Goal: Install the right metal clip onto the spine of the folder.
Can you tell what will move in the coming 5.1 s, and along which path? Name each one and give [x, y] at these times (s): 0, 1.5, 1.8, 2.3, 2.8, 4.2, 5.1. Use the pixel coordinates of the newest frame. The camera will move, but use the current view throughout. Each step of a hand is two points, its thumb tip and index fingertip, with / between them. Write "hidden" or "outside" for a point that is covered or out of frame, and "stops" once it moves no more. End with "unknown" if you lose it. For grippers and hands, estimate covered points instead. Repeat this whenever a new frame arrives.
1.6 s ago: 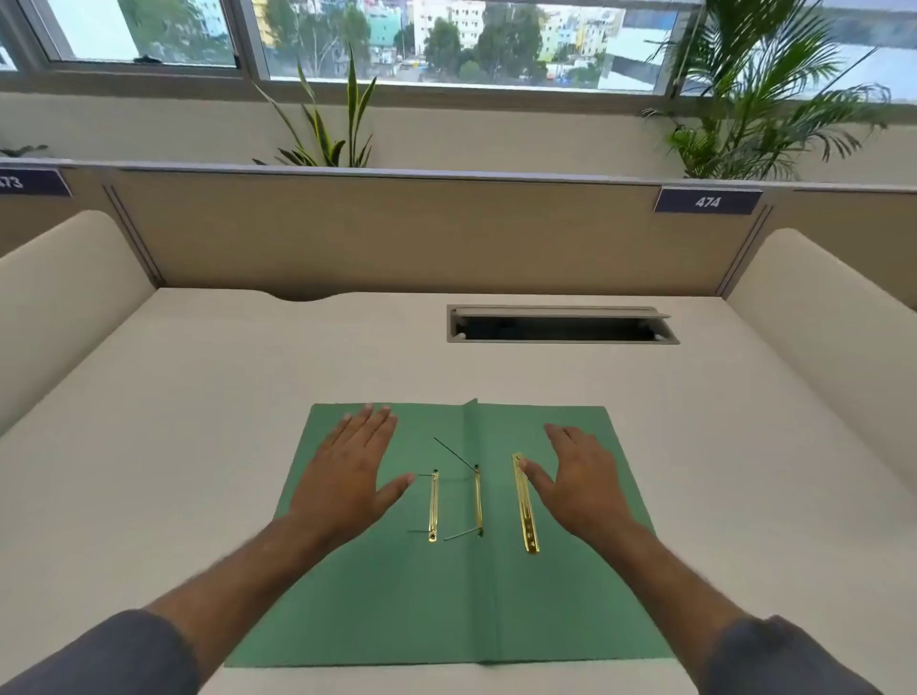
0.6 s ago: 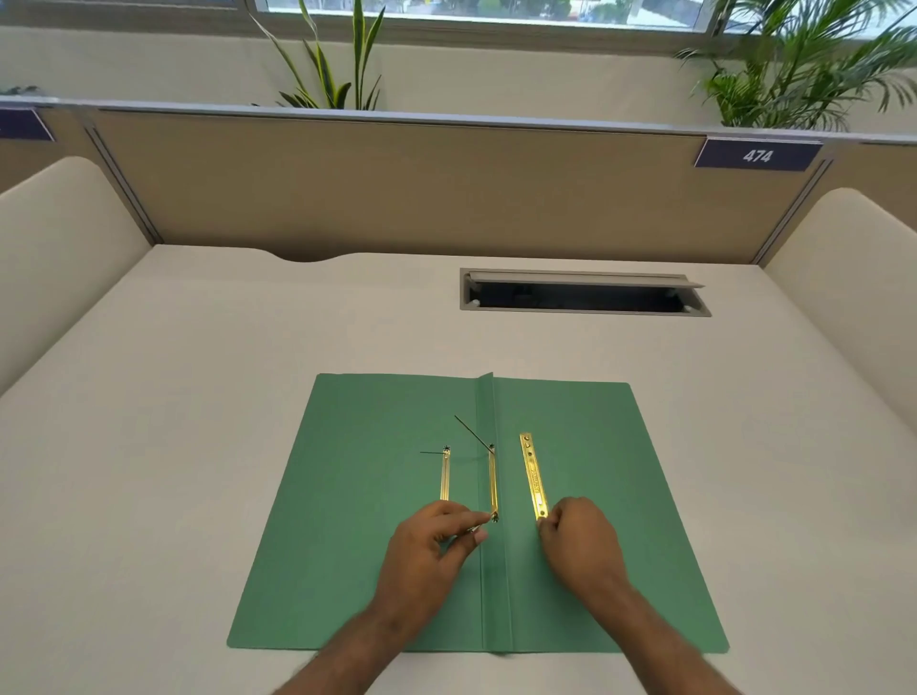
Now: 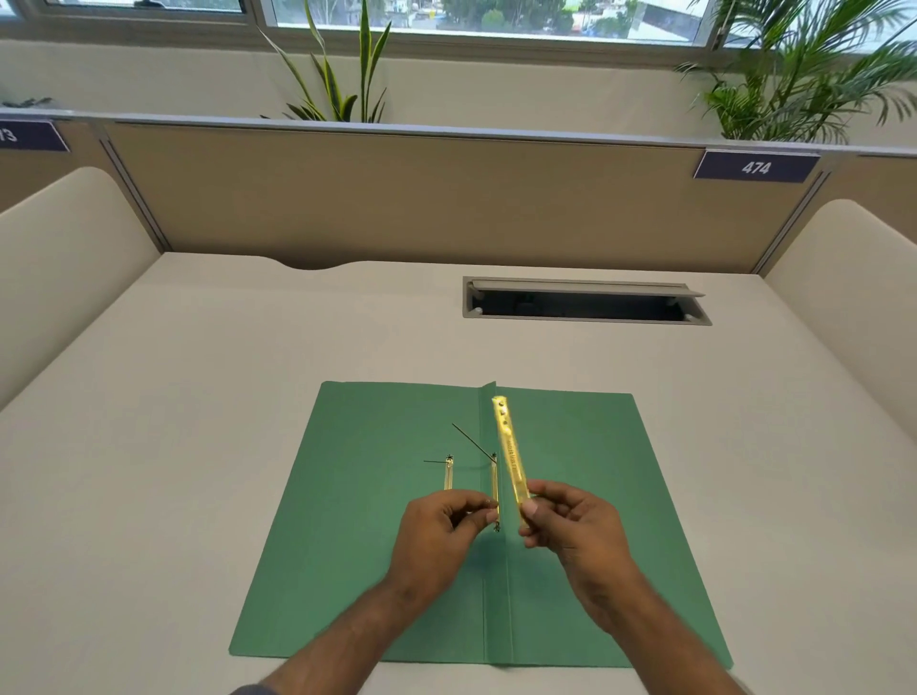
flat gold metal clip bar: [512, 453] [469, 493] [465, 496] [466, 498] [468, 500] [503, 499] [504, 501]
left hand: [493, 510]/[498, 503] [468, 499]/[478, 501] [462, 500]/[469, 499] [461, 502]/[470, 498] [461, 502]/[470, 497] [509, 507]/[506, 479] [519, 525]/[508, 479]
right hand: [524, 511]/[524, 490] [490, 445]/[477, 417] [480, 454]/[462, 445] [484, 458]/[464, 453] [484, 460]/[462, 453] [526, 526]/[524, 532] [505, 551]/[501, 562]

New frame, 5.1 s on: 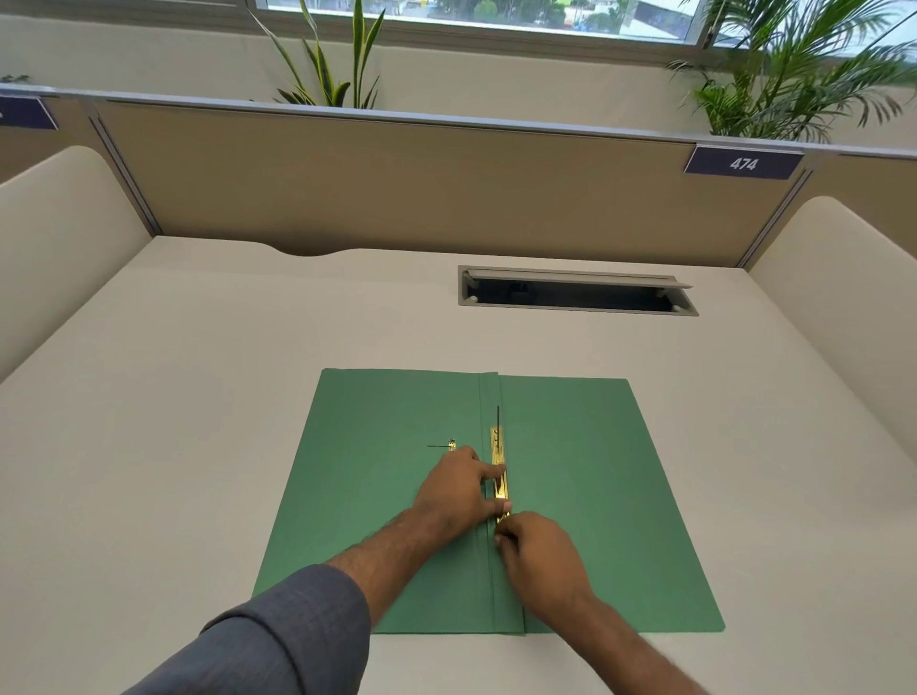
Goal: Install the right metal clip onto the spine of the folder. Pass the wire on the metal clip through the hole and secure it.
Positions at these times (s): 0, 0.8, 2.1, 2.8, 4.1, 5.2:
green paper folder: [484, 494] [484, 494] [484, 494] [484, 494] [484, 494] [479, 469]
flat gold metal clip bar: [500, 480] [500, 479] [503, 484] [501, 480] [493, 463] [491, 449]
left hand: [514, 503]/[503, 460] [506, 488]/[504, 467] [527, 489]/[495, 478] [531, 492]/[497, 470] [500, 476]/[491, 456] [301, 462]/[285, 471]
right hand: [502, 526]/[497, 537] [505, 452]/[509, 432] [490, 429]/[488, 426] [508, 434]/[501, 432] [514, 442]/[513, 438] [492, 472]/[493, 447]

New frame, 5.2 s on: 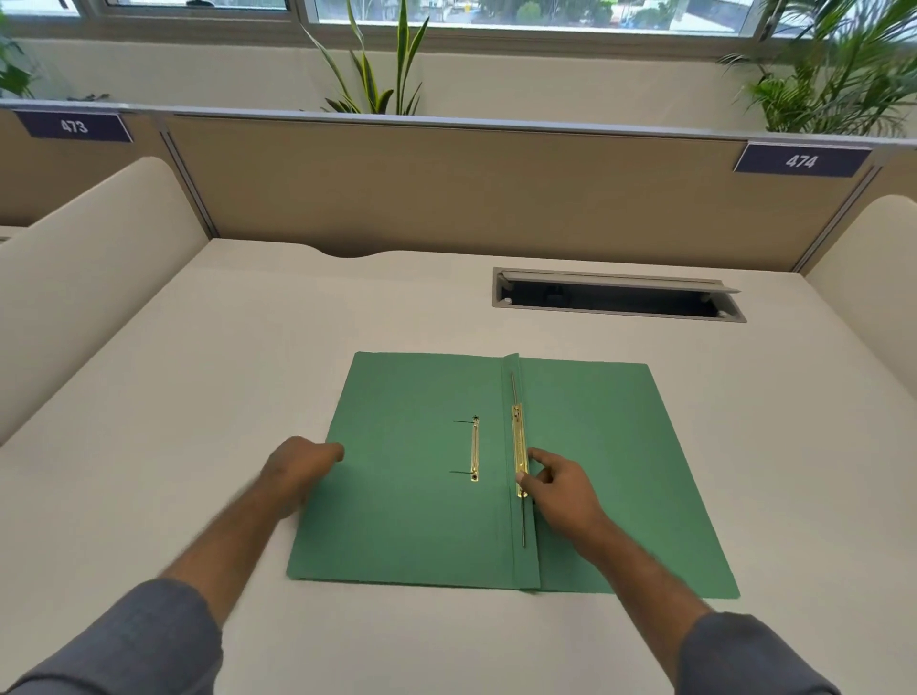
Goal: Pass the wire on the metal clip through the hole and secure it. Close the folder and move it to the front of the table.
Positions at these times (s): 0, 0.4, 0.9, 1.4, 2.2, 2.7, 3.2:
green paper folder: [507, 469] [503, 462] [594, 463] [559, 481] [540, 467] [481, 333] [425, 286]
left hand: [337, 453]/[322, 461] [389, 342]/[390, 355] [532, 441]/[517, 428] [491, 505]/[443, 479] [465, 467]/[451, 437] [413, 366]/[398, 342] [357, 358]/[355, 330]
right hand: [521, 474]/[523, 449] [504, 472]/[500, 455] [621, 360]/[616, 350] [626, 474]/[618, 449] [589, 479]/[614, 457] [560, 428]/[565, 414] [501, 366]/[499, 357]

